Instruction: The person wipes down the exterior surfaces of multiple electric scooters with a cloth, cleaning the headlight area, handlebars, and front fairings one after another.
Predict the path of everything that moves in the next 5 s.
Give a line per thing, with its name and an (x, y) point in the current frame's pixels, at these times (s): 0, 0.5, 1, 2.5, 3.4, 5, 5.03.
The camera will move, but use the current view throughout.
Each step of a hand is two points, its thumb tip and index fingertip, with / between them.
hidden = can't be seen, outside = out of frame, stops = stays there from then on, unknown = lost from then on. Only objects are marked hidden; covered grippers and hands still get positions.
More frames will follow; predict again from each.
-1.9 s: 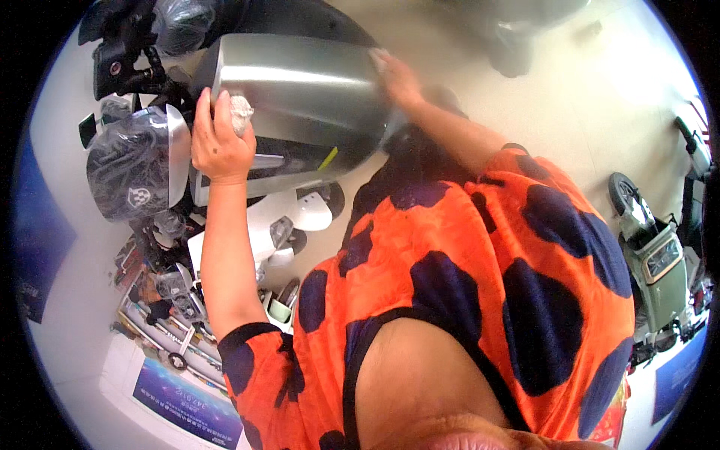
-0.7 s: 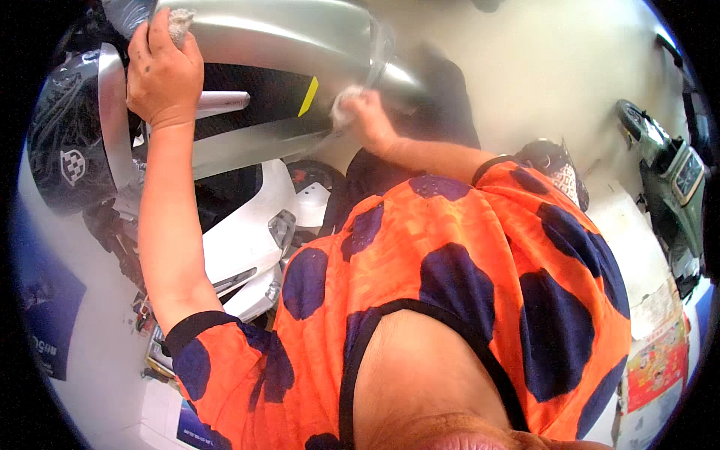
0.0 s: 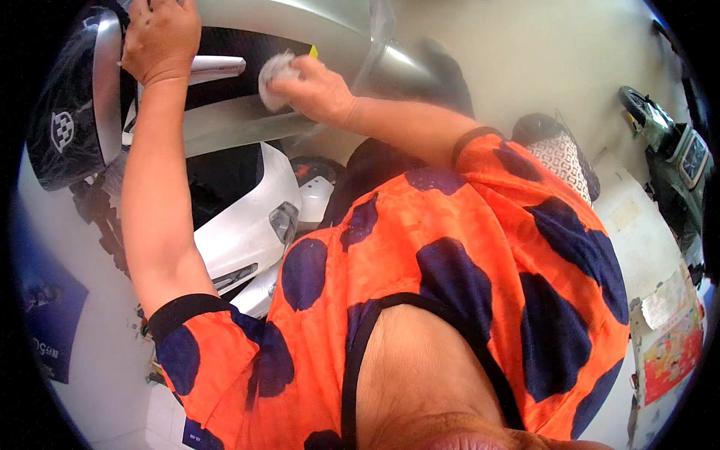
balled-up off-white knit rag: (196, 17) (216, 49) (240, 84) (137, 121) stops
thin beige wiping cloth: (276, 81) (311, 87) (373, 26) (159, 112) outside (326, 105) (325, 109)
left hand: outside outside (220, 84)/(200, 66) (131, 127)/(139, 117) (152, 106)/(141, 113) stops
right hand: (301, 94)/(283, 89) (329, 87)/(309, 83) (389, 18)/(364, 21) (189, 126)/(178, 127) (401, 10)/outside (330, 119)/(321, 115) (329, 125)/(320, 122)

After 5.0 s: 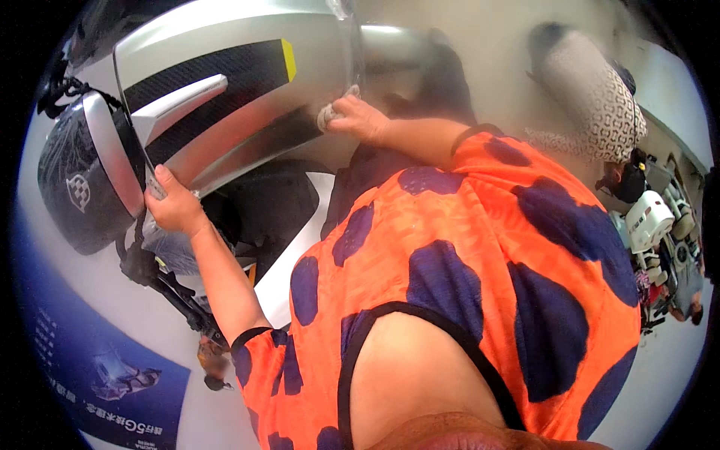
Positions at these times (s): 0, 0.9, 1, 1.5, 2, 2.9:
balled-up off-white knit rag: (154, 186) (134, 69) (131, 65) (125, 74) (124, 27) (139, 89)
thin beige wiping cloth: (331, 114) (424, 56) (425, 42) (398, 16) (380, 5) (366, 13)
left hand: (161, 164)/(156, 180) (146, 52)/(126, 53) (149, 53)/(124, 53) (138, 58)/(109, 68) (139, 13)/(107, 24) (125, 33)/(91, 54)
right hand: (342, 127)/(331, 127) (430, 60)/(431, 46) (431, 47)/(431, 33) (402, 29)/(396, 20) (388, 10)/(380, 6) (374, 15)/(365, 10)

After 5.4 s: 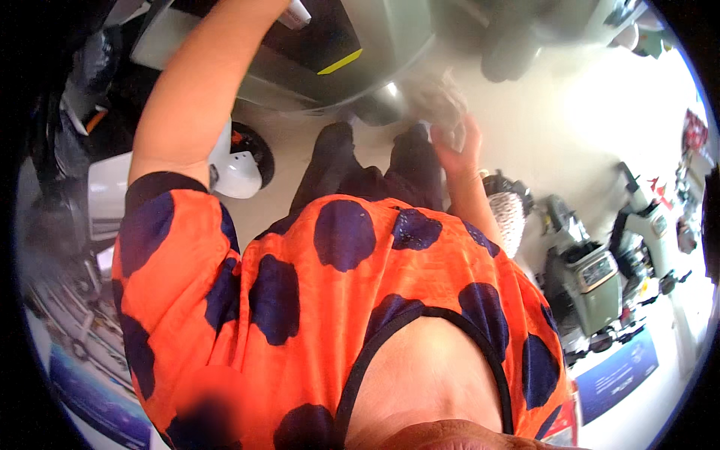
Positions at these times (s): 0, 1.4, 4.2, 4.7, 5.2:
balled-up off-white knit rag: hidden (325, 159) (372, 108) stops
thin beige wiping cloth: (439, 99) (397, 32) hidden hidden hidden
right hand: (460, 116)/(449, 105) (410, 38)/(379, 15) unknown

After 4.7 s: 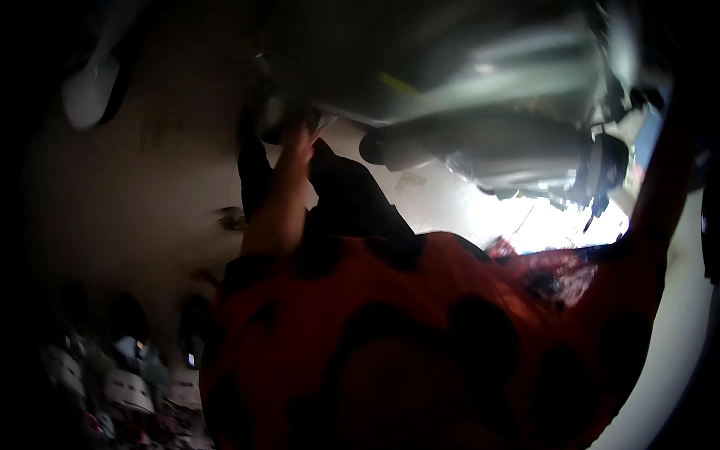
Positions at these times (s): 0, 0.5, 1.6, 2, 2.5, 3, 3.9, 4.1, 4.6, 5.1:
balled-up off-white knit rag: (282, 131) (320, 147) (516, 244) (529, 216) (555, 189) (569, 173) (578, 163) (582, 166) (591, 171) (636, 168)
thin beige wiping cloth: hidden hidden (497, 233) (482, 250) (477, 240) (429, 215) (421, 193) (432, 192) (437, 170) (422, 166)
left hand: (301, 117)/(304, 113) (308, 113)/(319, 122) (513, 252)/(521, 234) (525, 224)/(544, 202) (550, 194)/(558, 189) (568, 173)/(573, 176) (576, 159)/(588, 168) (582, 157)/(593, 168) (589, 168)/(597, 175) (638, 168)/(635, 169)

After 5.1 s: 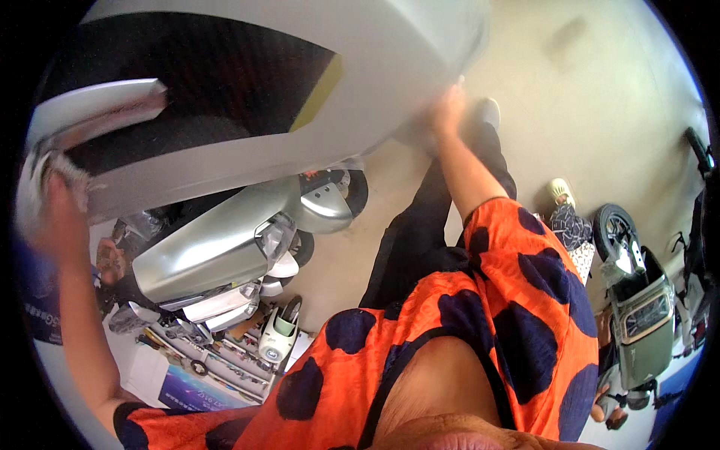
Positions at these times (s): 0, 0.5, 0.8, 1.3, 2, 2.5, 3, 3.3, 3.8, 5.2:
balled-up off-white knit rag: (51, 186) (43, 178) (48, 188) (59, 164) (68, 127) (58, 128) (78, 98) (79, 108) (88, 113) (81, 163)
thin beige wiping cloth: (452, 90) (460, 87) (403, 119) (365, 209) (301, 52) outside hidden (150, 94) hidden outside
left hand: (49, 188)/(38, 168) (43, 175)/(39, 159) (52, 172)/(42, 154) unknown
right hand: (442, 89)/(441, 90) (435, 89)/(440, 87) (412, 130)/(397, 115) (373, 215)/(375, 187) (296, 70)/(237, 73) (245, 27)/(171, 23) unknown

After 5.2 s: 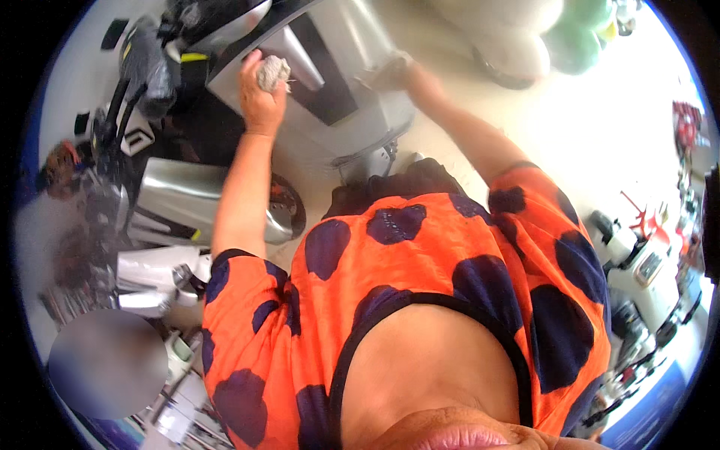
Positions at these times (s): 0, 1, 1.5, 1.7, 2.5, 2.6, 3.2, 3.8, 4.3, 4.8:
balled-up off-white knit rag: (272, 73) (288, 258) (313, 298) (301, 290) (275, 275) (273, 274) (264, 259) (213, 131) (200, 79) (227, 62)
thin beige wiping cloth: (386, 72) (240, 101) (297, 140) (304, 149) (214, 83) (206, 85) (243, 66) (229, 176) (301, 114) (389, 169)
left hand: (279, 77)/(263, 59) (290, 256)/(287, 256) (315, 297)/(311, 296) (303, 288)/(302, 286) (276, 271)/(275, 270) (275, 271)/(275, 269) (268, 259)/(267, 253) (208, 145)/(229, 124) (204, 87)/(191, 79) (226, 64)/(227, 51)
right hand: (400, 74)/(403, 66) (239, 107)/(226, 102) (291, 142)/(290, 134) (297, 151)/(297, 142) (214, 83)/(211, 77) (205, 83)/(206, 74) (225, 62)/(228, 50) (216, 150)/(219, 123) (303, 124)/(303, 108) (385, 179)/(390, 165)

